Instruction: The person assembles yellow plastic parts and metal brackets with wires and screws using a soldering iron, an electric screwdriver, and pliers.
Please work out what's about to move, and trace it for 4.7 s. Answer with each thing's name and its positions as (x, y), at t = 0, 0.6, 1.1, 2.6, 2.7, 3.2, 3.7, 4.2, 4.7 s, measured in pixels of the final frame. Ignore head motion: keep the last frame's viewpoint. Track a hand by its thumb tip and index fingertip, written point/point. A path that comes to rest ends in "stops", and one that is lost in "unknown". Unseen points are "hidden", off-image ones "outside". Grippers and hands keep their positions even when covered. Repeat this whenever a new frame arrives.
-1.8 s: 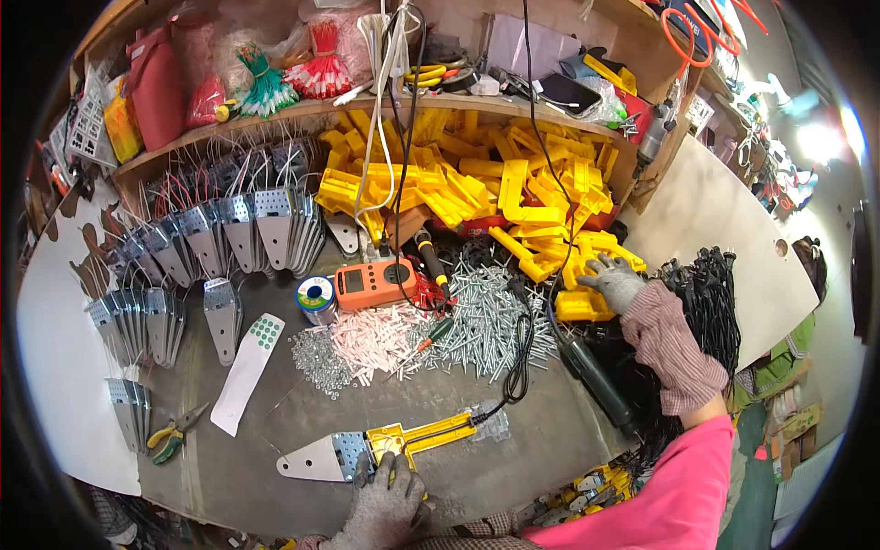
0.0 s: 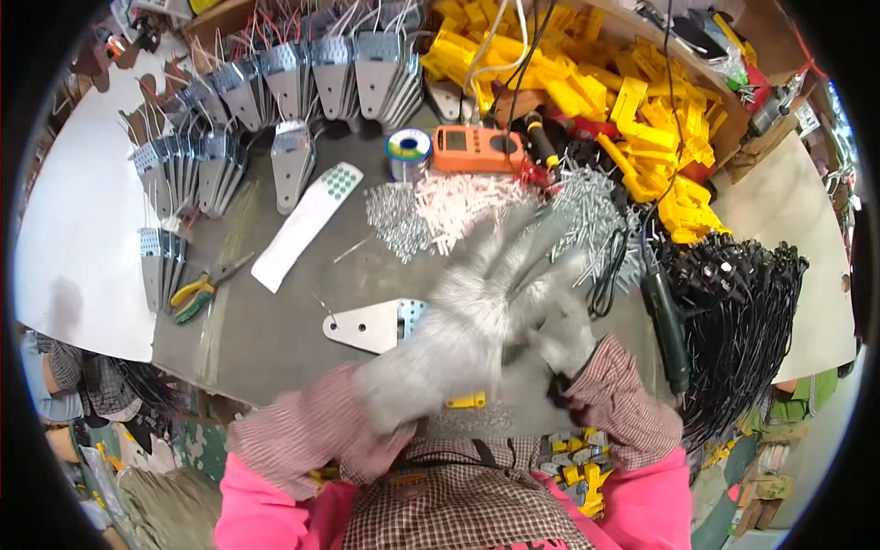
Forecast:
welding tool with metal plate and yellow handle: (401, 324) (401, 324) (401, 324) (401, 324) (401, 324) (468, 363) (467, 352) (464, 366) (455, 331)
yellow plastic handle cover: (466, 396) (486, 330) (486, 330) (486, 330) (486, 330) (473, 362) (489, 339) (490, 335) (482, 332)
left hand: (527, 354)/(530, 299) (509, 246)/(503, 233) (489, 271)/(486, 261) (484, 264)/(483, 245) (497, 278)/(501, 262) (542, 324)/(563, 301) (539, 295)/(551, 276) (542, 265)/(544, 258) (480, 267)/(479, 261)
right hand: (515, 315)/(521, 306) (534, 251)/(531, 233) (521, 253)/(522, 237) (522, 265)/(520, 242) (523, 259)/(522, 238) (550, 344)/(553, 330) (547, 347)/(546, 333) (536, 346)/(538, 314) (536, 349)/(538, 317)

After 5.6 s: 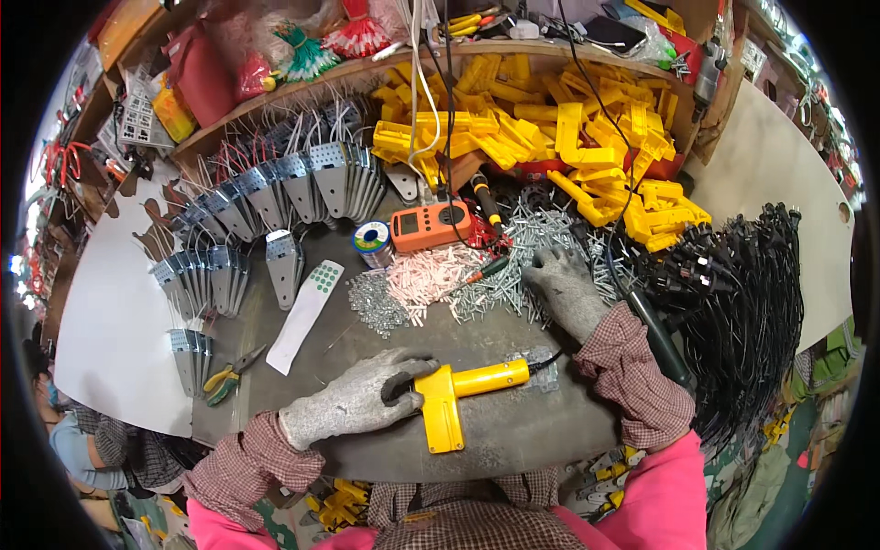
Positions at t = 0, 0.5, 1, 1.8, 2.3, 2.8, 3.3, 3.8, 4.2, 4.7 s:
welding tool with metal plate and yellow handle: (433, 390) (433, 395) (428, 401) (440, 408) (432, 390) (435, 397) (433, 396) (434, 397) (452, 372) (456, 372)
yellow plastic handle cover: (458, 386) (456, 391) (449, 390) (459, 391) (455, 444) (466, 464) (466, 466) (472, 466) (503, 431) hidden
dark green electric screwdriver: (657, 341) (657, 341) (657, 341) (635, 320) (626, 307) (540, 350) (546, 322) (519, 340) (425, 487) (388, 478)
left hand: (422, 399)/(432, 364) (493, 316)/(497, 306) (461, 355)/(475, 335) (454, 394)/(446, 380) (489, 400)/(506, 358) (497, 400)/(506, 362) (495, 400)/(493, 374) (497, 392)/(493, 354) (515, 382)/(500, 352) (517, 377)/(507, 360)
right hand: (538, 285)/(528, 278) (577, 393)/(574, 383) (490, 413)/(475, 392) (641, 344)/(654, 312) (654, 319)/(634, 238) (583, 414)/(525, 344) (618, 366)/(565, 302) (568, 380)/(529, 307) (488, 401)/(467, 427) (443, 518)/(395, 480)

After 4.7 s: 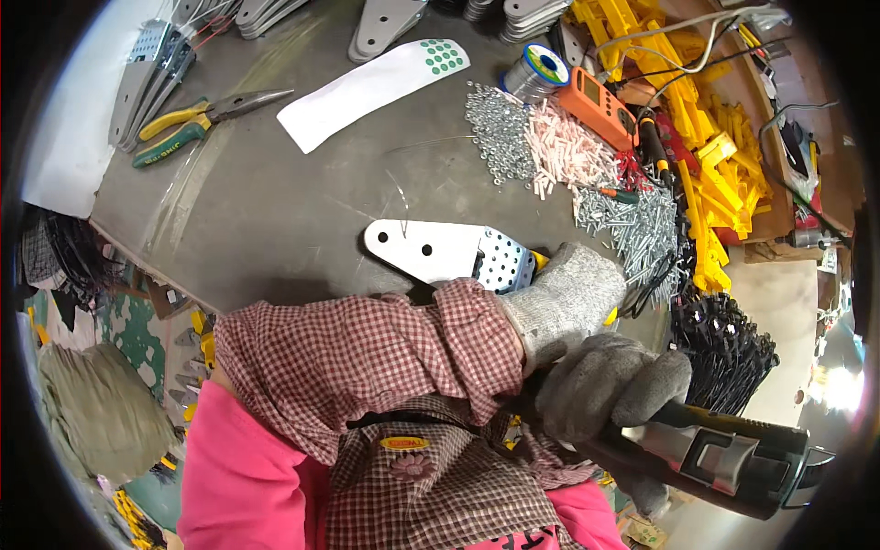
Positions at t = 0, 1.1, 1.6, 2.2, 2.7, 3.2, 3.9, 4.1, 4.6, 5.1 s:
welding tool with metal plate and yellow handle: (523, 269) (507, 304) (525, 311) (526, 306) (517, 305) (515, 311) (517, 319) (516, 322) (509, 306) (509, 306)
yellow plastic handle cover: hidden (555, 318) (531, 328) (533, 323) (542, 309) (534, 316) (534, 326) (534, 328) (526, 311) (526, 311)
dark green electric screwdriver: (687, 447) (744, 412) (722, 303) (694, 238) (658, 317) (644, 316) (644, 324) (643, 325) (654, 331) (647, 342)
left hand: (597, 318)/(587, 292) (575, 335)/(579, 281) (531, 329)/(539, 273) (531, 307)/(543, 259) (516, 197)/(525, 188) (479, 306)/(479, 285) (474, 311)/(506, 286) (473, 320)/(510, 290) (480, 211)/(485, 194) (472, 227)/(475, 211)
right hand: (651, 487)/(629, 442) (756, 455)/(753, 378) (716, 350)/(681, 253) (676, 277)/(646, 206) (702, 323)/(696, 300) (699, 318)/(692, 298) (707, 320)/(690, 299) (708, 320)/(690, 301) (702, 337)/(695, 308) (693, 344)/(684, 317)

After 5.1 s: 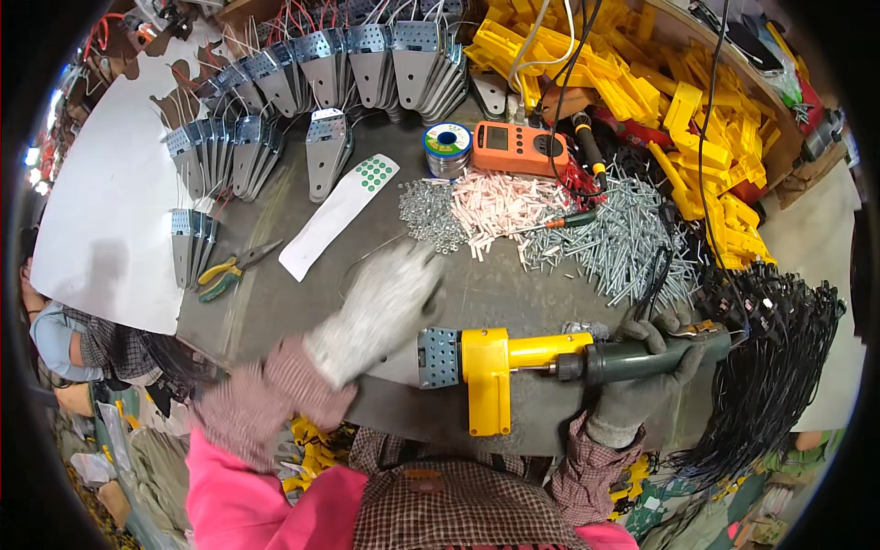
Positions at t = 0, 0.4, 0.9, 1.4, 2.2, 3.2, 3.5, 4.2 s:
welding tool with metal plate and yellow handle: (478, 357) (477, 359) (471, 359) (468, 357) (464, 358) stops
yellow plastic handle cover: (502, 357) (499, 360) (491, 359) (487, 356) (471, 355) (455, 348) (454, 342) (492, 364)
dark green electric screwdriver: (646, 357) (621, 355) (613, 355) (617, 359) (607, 358) (610, 363) (614, 361) (698, 356)
left hand: (425, 300)/(422, 287) (440, 410)/(429, 379) (436, 396)/(427, 379) (439, 396)/(435, 378) (426, 391)/(429, 375) (428, 399)/(434, 382) (432, 391)/(433, 372) (419, 399)/(418, 342)
right hand: (702, 345)/(684, 315) (697, 343)/(680, 328) (691, 351)/(675, 335) (697, 357)/(677, 336) (689, 353)/(668, 321) (693, 368)/(668, 344) (694, 366)/(668, 345) (691, 342)/(684, 316)

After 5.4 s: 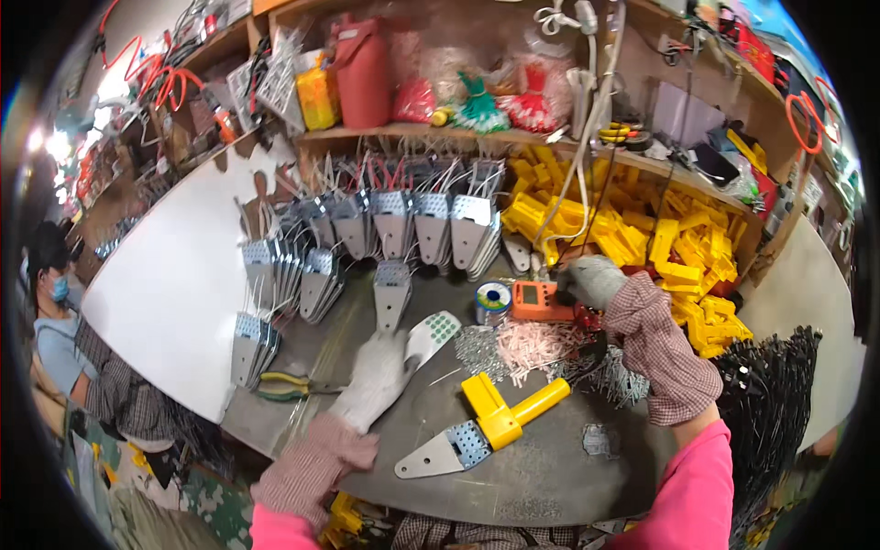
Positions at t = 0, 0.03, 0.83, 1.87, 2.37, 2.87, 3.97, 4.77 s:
welding tool with metal plate and yellow handle: (492, 430) (492, 430) (492, 430) (503, 410) (368, 541) hidden hidden hidden
yellow plastic handle cover: (513, 417) (513, 417) (513, 417) (538, 403) (343, 548) hidden hidden hidden
white sheet with green stickers: (419, 346) (413, 345) (434, 370) (401, 372) stops
bundled black power cord: (591, 351) (584, 350) (593, 333) (580, 354) hidden hidden hidden hidden
metal heating plate with wires: (390, 294) (390, 294) (390, 294) (390, 294) (390, 294) (390, 294) (505, 460) (500, 457)
left hand: (406, 374)/(393, 347) (410, 365)/(398, 337) (435, 354)/(431, 333) (536, 424)/(536, 384) (428, 533)/(424, 522) outside (510, 475)/(521, 442) (570, 473)/(578, 461)
right hand: (567, 288)/(560, 287) (566, 287)/(559, 286) (453, 347)/(452, 329) (561, 293)/(547, 278) (561, 433)/(540, 404) (489, 509)/(477, 508) (564, 444)/(560, 432) (619, 302)/(618, 289)

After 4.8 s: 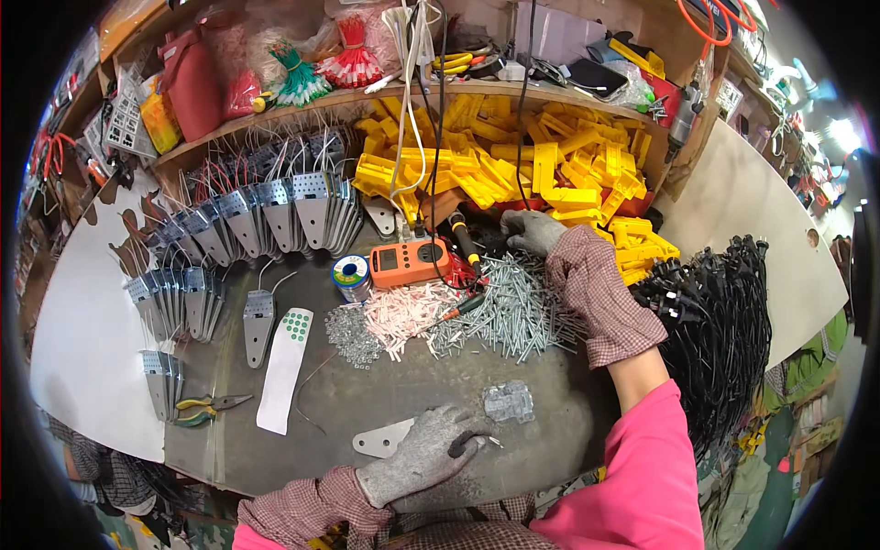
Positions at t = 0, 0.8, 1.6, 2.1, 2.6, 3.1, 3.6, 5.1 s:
black plastic spacer ring: (514, 227) (519, 418) (483, 432) (459, 440) (435, 445) (428, 442) hidden hidden
yellow plastic handle housing: hidden hidden hidden (552, 269) (488, 433) (488, 433) (480, 444) (487, 450)
left hand: (480, 445)/(488, 431) (489, 434)/(486, 420) (471, 468)/(474, 432) (471, 460)/(454, 403) (443, 460)/(429, 412) (474, 325)/(467, 316) (510, 401)/(516, 388) (505, 438)/(519, 413)
right hand: (509, 245)/(507, 231) (518, 438)/(529, 433) (443, 157)/(439, 146) (586, 249)/(593, 205) (542, 442)/(541, 414) (561, 350)/(557, 333) (512, 458)/(507, 447) (496, 474)/(498, 468)

